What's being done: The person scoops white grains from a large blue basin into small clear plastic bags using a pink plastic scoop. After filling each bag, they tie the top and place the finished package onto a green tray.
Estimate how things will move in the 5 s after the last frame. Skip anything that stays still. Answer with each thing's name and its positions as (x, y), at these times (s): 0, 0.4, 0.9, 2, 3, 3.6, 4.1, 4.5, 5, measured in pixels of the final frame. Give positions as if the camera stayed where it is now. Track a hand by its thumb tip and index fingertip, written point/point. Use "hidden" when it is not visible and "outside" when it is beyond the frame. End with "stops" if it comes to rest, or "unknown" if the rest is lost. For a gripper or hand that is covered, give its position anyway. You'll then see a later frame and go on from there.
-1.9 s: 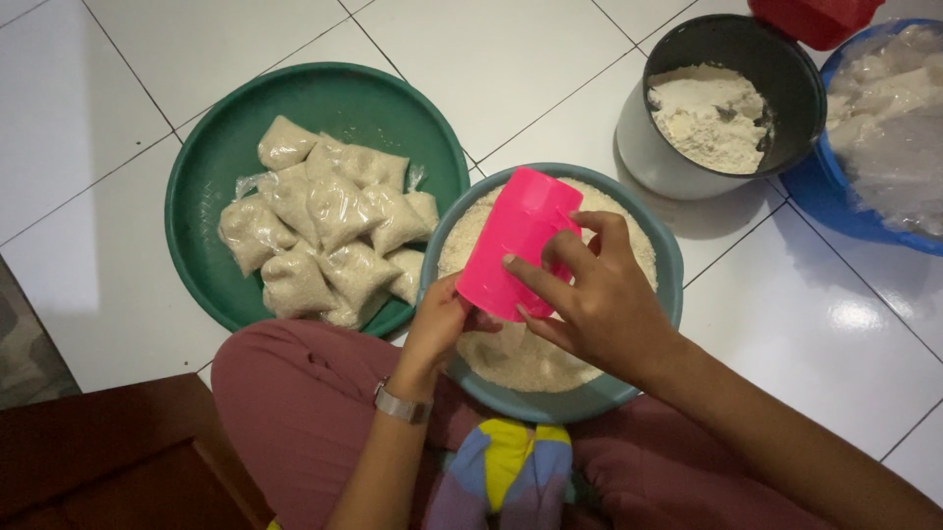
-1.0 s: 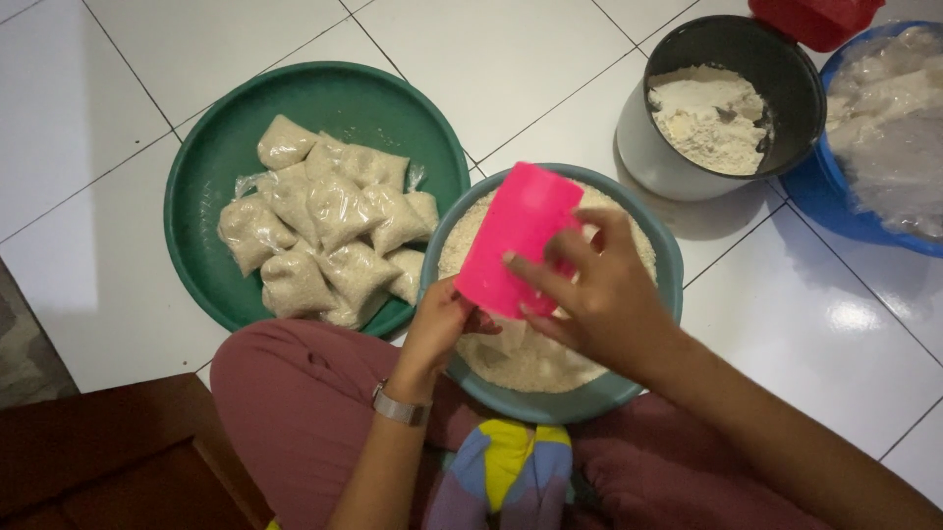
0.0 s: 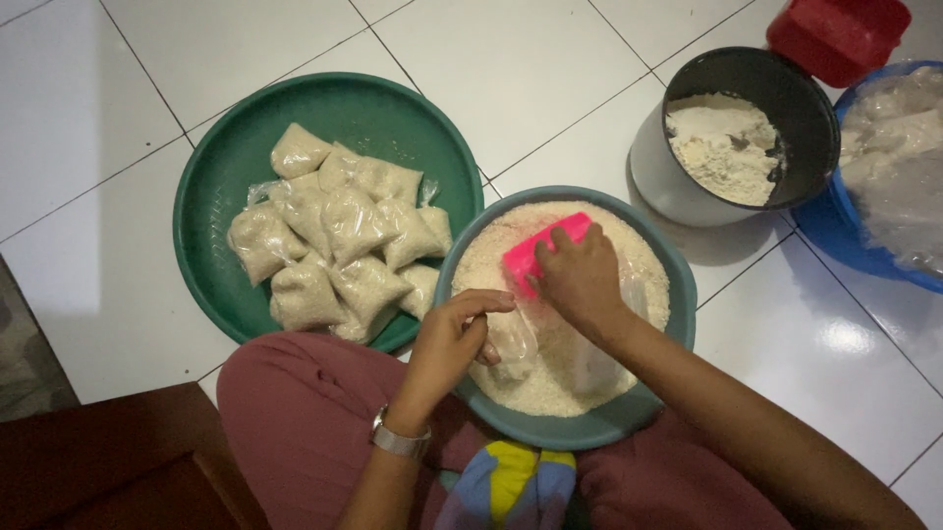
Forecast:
pink plastic scoop cup: (545, 253) (549, 263) (569, 261) (564, 264) (564, 259) (562, 264) (595, 233) (575, 244) (560, 279)
left hand: (488, 317)/(510, 310) (486, 320)/(507, 314) (499, 317)/(520, 303) (506, 321)/(525, 294) (507, 315)/(525, 290) (518, 308)/(527, 292) (492, 321)/(510, 304) (511, 343)/(486, 322) (506, 329)/(524, 323)
right hand: (534, 277)/(543, 248) (560, 252)/(566, 238) (593, 292)/(617, 267) (558, 335)/(563, 281) (557, 334)/(563, 277) (555, 334)/(559, 287) (582, 283)/(589, 233) (576, 284)/(564, 257) (556, 312)/(552, 278)

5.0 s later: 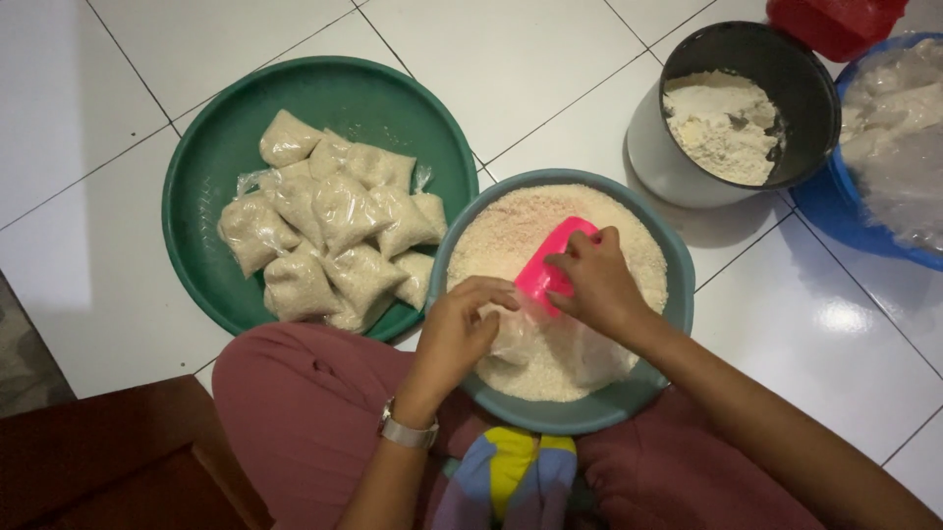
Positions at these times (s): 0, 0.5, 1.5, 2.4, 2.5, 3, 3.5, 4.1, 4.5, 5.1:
pink plastic scoop cup: (556, 265) (571, 246) (547, 242) (550, 242) (548, 244) (567, 228) (582, 227) (556, 272) (571, 242) (568, 233)
left hand: (501, 317)/(519, 311) (493, 305)/(523, 286) (517, 330)/(514, 273) (531, 325)/(514, 270) (532, 326)/(516, 269) (484, 299)/(509, 282) (476, 321)/(510, 286) (474, 323)/(516, 302) (482, 316)/(515, 297) (503, 305)/(520, 277)
right hand: (552, 299)/(548, 265) (588, 254)/(586, 212) (555, 304)/(579, 294) (559, 310)/(582, 304) (557, 310)/(580, 304) (574, 258)/(576, 211) (572, 265)/(571, 232) (546, 280)/(567, 256) (584, 254)/(584, 210) (551, 302)/(566, 242)

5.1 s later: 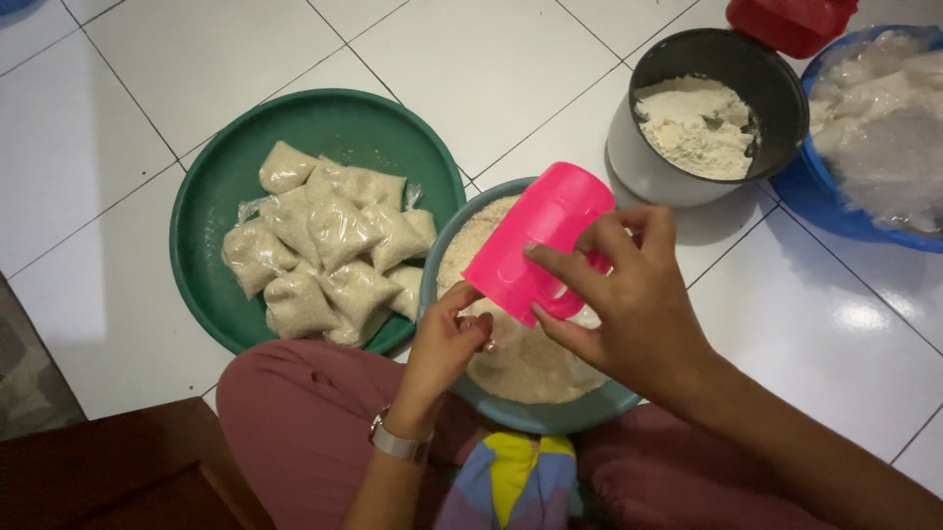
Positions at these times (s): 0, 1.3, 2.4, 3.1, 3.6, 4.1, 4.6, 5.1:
pink plastic scoop cup: (538, 241) (560, 211) (542, 281) (519, 245) (509, 249) (510, 246) (535, 233) (551, 232)
left hand: (491, 317)/(506, 289) (471, 319)/(499, 285) (459, 325)/(477, 293) (472, 323)/(489, 284) (473, 312)/(485, 285) (477, 317)/(487, 283) (467, 315)/(483, 279) (468, 319)/(488, 290)
right hand: (529, 308)/(535, 250) (546, 275)/(550, 218) (546, 284)/(544, 259) (513, 304)/(515, 248) (504, 316)/(503, 265) (510, 319)/(504, 265) (532, 289)/(536, 224) (543, 268)/(545, 233)

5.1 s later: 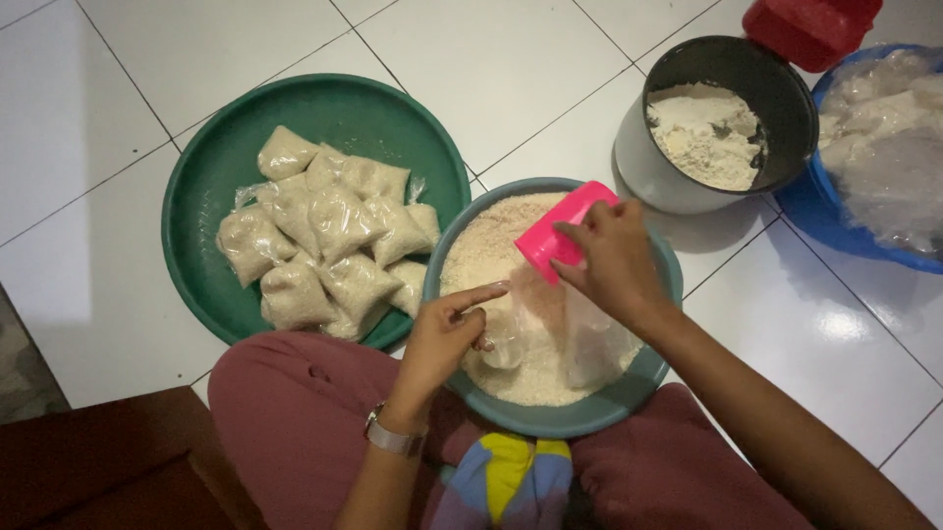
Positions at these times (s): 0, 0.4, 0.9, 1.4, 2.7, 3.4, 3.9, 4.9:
pink plastic scoop cup: (566, 230) (557, 237) (561, 263) (552, 249) (542, 251) (562, 212) (540, 265) (541, 247)
right hand: (555, 266)/(559, 231) (547, 278)/(543, 249) (576, 260)/(572, 227) (547, 309)/(547, 248) (531, 321)/(528, 270) (558, 254)/(548, 225) (532, 289)/(529, 259) (529, 312)/(524, 260)

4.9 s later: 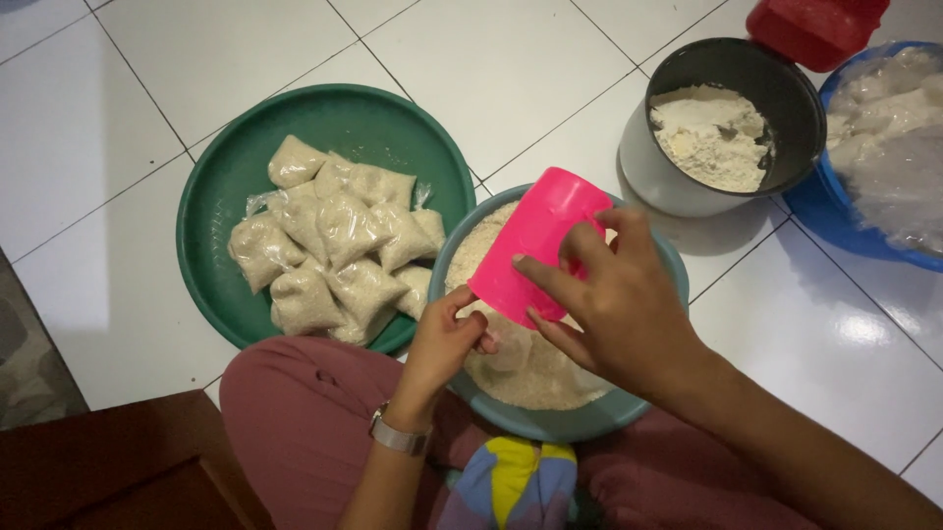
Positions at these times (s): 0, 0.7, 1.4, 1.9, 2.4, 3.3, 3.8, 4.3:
pink plastic scoop cup: (541, 247) (533, 250) (562, 242) (577, 236) (556, 274) (548, 243) (538, 249) (542, 249)
left hand: (481, 320)/(505, 291) (483, 317)/(505, 301) (480, 322)/(498, 284) (479, 321)/(498, 284) (479, 324)/(498, 289) (482, 320)/(502, 280) (482, 314)/(498, 278) (484, 311)/(495, 275)
right hand: (530, 311)/(524, 260) (518, 321)/(515, 270) (551, 277)/(553, 241) (562, 272)/(560, 252) (559, 274)/(560, 250) (537, 306)/(544, 250) (528, 320)/(531, 264) (532, 318)/(531, 267)

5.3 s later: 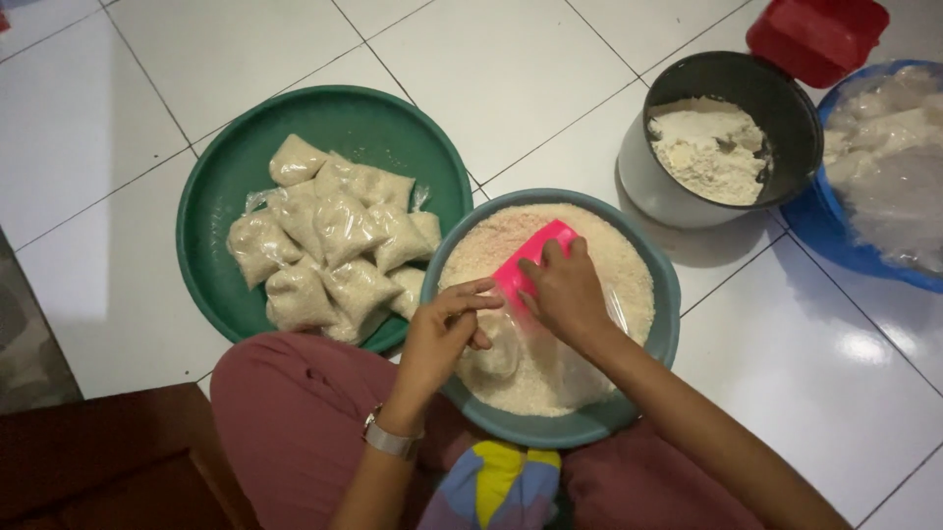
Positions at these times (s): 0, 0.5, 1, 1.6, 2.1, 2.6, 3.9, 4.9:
pink plastic scoop cup: (533, 265) (542, 242) (509, 237) (506, 258) (496, 264) (557, 227) (533, 279) (542, 263)
small clear plastic bag of grains: (492, 347) (475, 323) (470, 340) (481, 364) (469, 357) (482, 341) (462, 353) (484, 338)
left hand: (473, 312)/(497, 298) (458, 297)/(476, 269) (464, 305)/(476, 276) (487, 317)/(495, 303) (469, 301)/(465, 312) (482, 307)/(515, 283) (444, 347)/(486, 323) (472, 326)/(500, 286)
right hand: (520, 293)/(518, 266) (550, 247)/(555, 216) (503, 283)/(502, 238) (508, 317)/(493, 276) (500, 318)/(481, 301) (565, 246)/(578, 210) (537, 283)/(539, 260) (536, 308)/(530, 275)

